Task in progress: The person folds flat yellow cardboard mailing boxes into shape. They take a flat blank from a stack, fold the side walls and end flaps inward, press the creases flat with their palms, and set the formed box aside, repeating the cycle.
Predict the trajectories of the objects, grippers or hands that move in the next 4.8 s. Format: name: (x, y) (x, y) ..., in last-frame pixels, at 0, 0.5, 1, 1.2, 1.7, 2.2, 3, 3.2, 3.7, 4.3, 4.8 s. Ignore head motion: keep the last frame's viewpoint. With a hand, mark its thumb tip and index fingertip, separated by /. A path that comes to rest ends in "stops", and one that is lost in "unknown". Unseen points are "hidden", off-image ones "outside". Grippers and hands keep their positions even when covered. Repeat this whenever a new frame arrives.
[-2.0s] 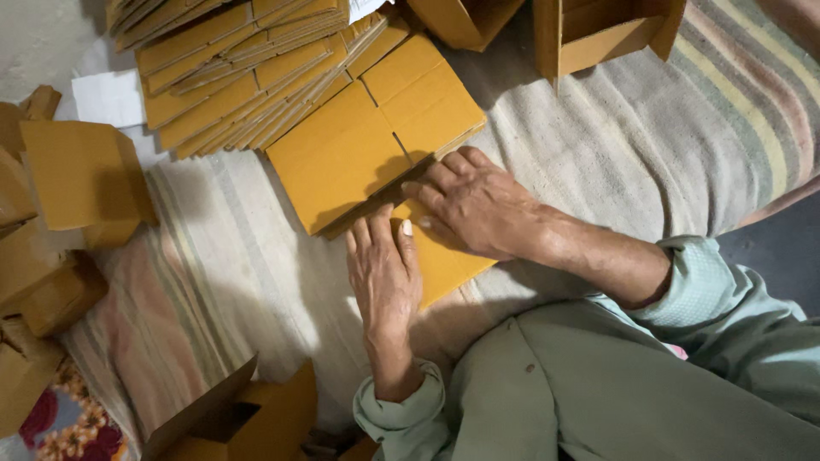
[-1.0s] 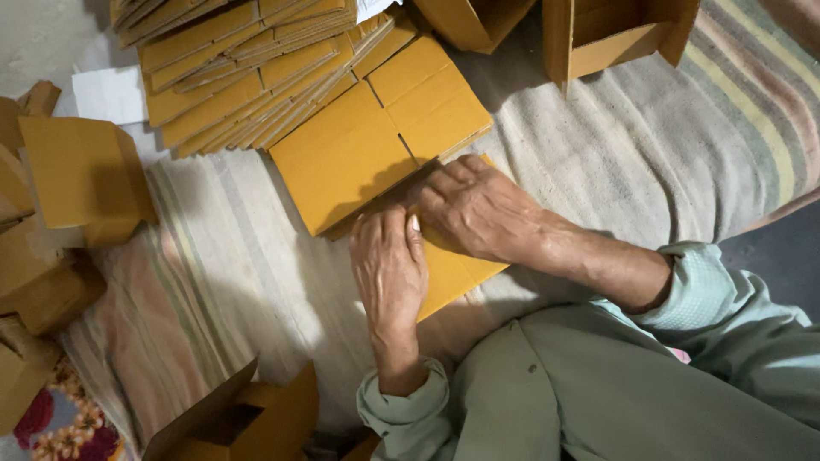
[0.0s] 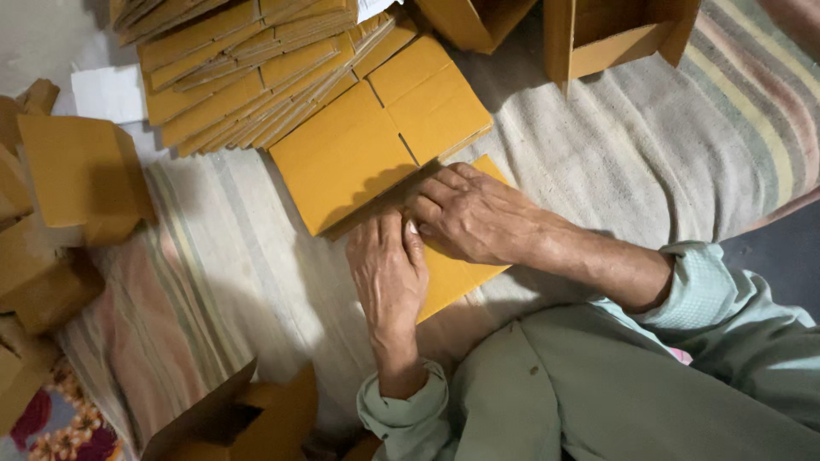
left hand: (415, 222)/(399, 213) (416, 221)/(401, 207) (412, 221)/(396, 207) (411, 220)/(388, 211) (408, 221)/(386, 219) (405, 221)/(388, 210) (412, 224)/(395, 203) (411, 225)/(390, 205) (409, 225)/(388, 207) (486, 289)/(409, 217) (482, 283)/(425, 214)
right hand: (418, 230)/(418, 201) (422, 227)/(419, 200) (423, 220)/(439, 194) (433, 203)/(460, 184) (437, 203)/(459, 183) (436, 204)/(461, 182) (424, 223)/(438, 185) (434, 213)/(451, 172) (441, 288)/(412, 184) (455, 284)/(411, 190) (458, 255)/(425, 195)

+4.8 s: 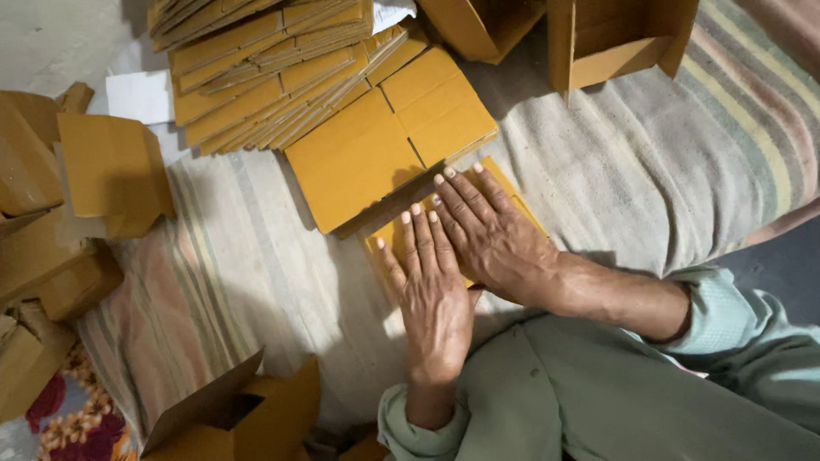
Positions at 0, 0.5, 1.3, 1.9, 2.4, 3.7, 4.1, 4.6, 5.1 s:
left hand: (485, 284)/(430, 215) (485, 284)/(427, 218) (458, 280)/(395, 236) (428, 236)/(391, 205) (426, 218)/(403, 206) (425, 215)/(398, 216) (417, 209)/(399, 221) (408, 219)/(401, 209) (429, 234)/(391, 206)
right hand: (462, 257)/(431, 197) (472, 264)/(440, 206) (470, 261)/(475, 180) (447, 226)/(445, 170) (461, 200)/(471, 161) (442, 204)/(478, 167) (446, 198)/(476, 179) (442, 193)/(462, 163) (453, 223)/(462, 169)

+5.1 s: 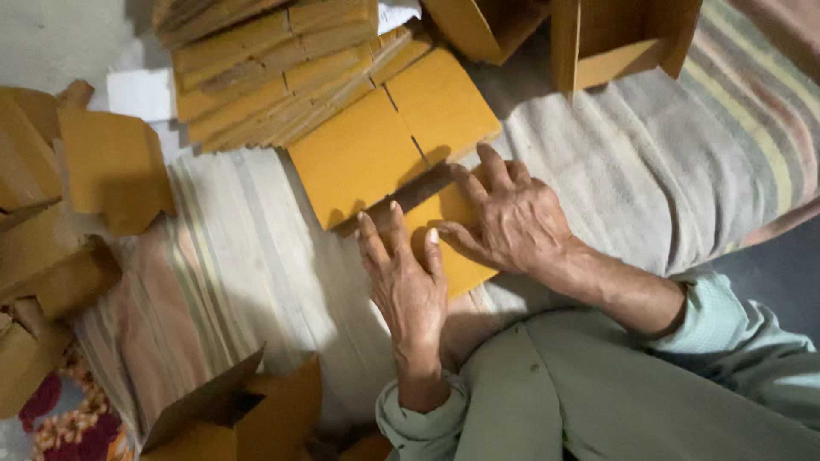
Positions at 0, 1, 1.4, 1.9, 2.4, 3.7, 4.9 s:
left hand: (432, 232)/(394, 204) (418, 246)/(394, 212) (417, 234)/(392, 216) (422, 231)/(393, 218) (405, 238)/(391, 215) (417, 256)/(401, 216) (478, 288)/(431, 221)
right hand: (456, 222)/(465, 168) (474, 225)/(457, 176) (460, 229)/(458, 178) (467, 218)/(464, 175) (475, 211)/(459, 170) (454, 241)/(458, 177) (467, 287)/(447, 190)

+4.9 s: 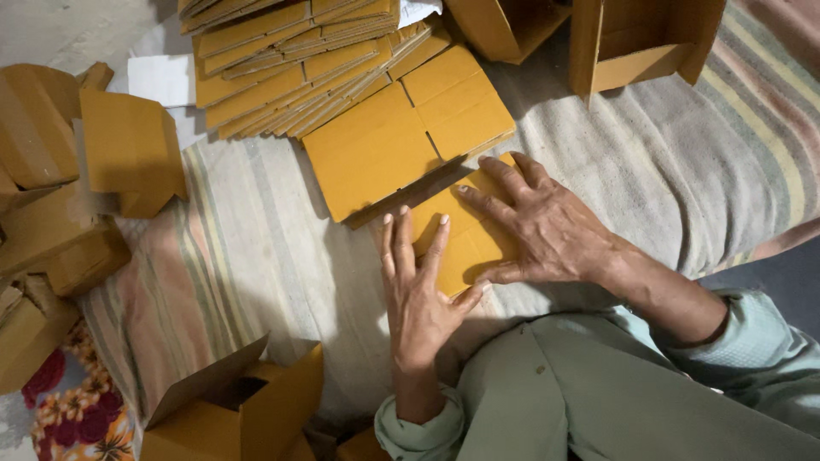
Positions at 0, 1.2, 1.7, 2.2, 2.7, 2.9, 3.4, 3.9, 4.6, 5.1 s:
yellow cardboard mailing box: (469, 229) (458, 223) (461, 237) (462, 216) (465, 217) (465, 223) (474, 237) (479, 244) (477, 225) (475, 222)
left hand: (484, 285)/(441, 216) (414, 265)/(386, 215) (348, 220)/(390, 210) (330, 212)/(372, 192) (399, 204)/(393, 191) (411, 210)/(392, 195) (382, 275)/(409, 211) (405, 304)/(411, 219) (422, 231)/(407, 199) (394, 234)/(399, 200)
right hand: (474, 283)/(459, 187) (515, 242)/(497, 137) (506, 162)/(488, 152) (510, 131)/(492, 130) (489, 172)/(487, 130) (503, 184)/(497, 142) (542, 199)/(492, 170) (580, 252)/(502, 184) (518, 196)/(498, 165) (428, 257)/(431, 199)

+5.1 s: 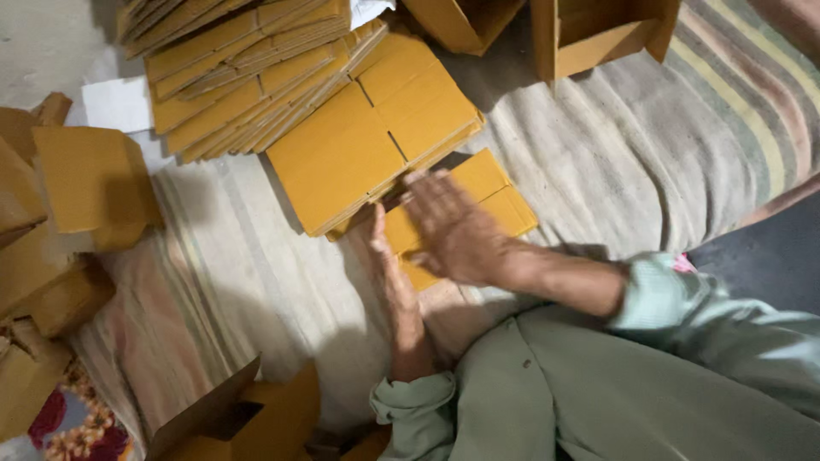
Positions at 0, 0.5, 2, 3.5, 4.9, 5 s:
left hand: (375, 242)/(378, 204) (422, 227)/(381, 206) (423, 205)/(413, 199) (399, 240)/(370, 215) (462, 275)/(406, 233) (468, 280)/(416, 230)
right hand: (412, 260)/(410, 200) (453, 204)/(463, 144) (426, 203)/(436, 190) (479, 183)/(478, 136) (479, 253)/(478, 181) (470, 279)/(460, 200)

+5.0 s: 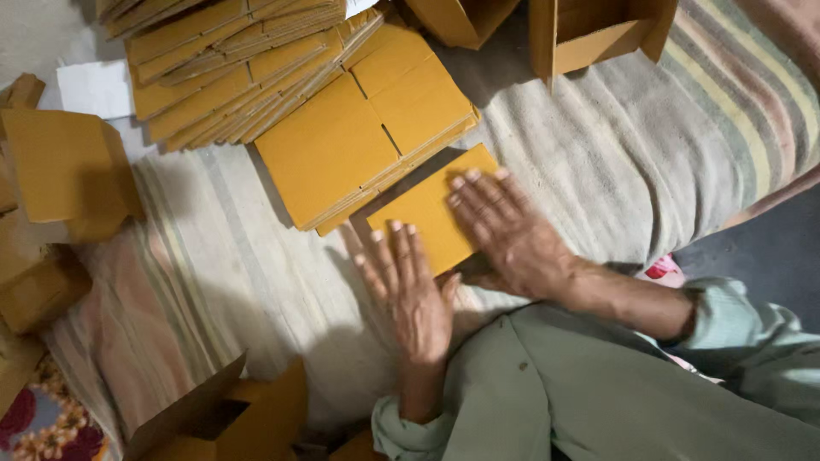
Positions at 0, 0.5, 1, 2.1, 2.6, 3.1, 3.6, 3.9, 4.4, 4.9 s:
left hand: (459, 276)/(407, 226) (442, 275)/(390, 231) (434, 276)/(384, 235) (408, 185)/(395, 197) (412, 196)/(405, 198) (405, 193)/(395, 196) (411, 194)/(403, 195) (403, 188)/(393, 201) (403, 190)/(395, 202) (406, 195)/(398, 205)
right hand: (462, 276)/(453, 196) (485, 235)/(466, 178) (492, 233)/(470, 177) (426, 180)/(446, 171) (419, 197)/(435, 187) (422, 181)/(437, 173) (421, 193)/(434, 185) stops

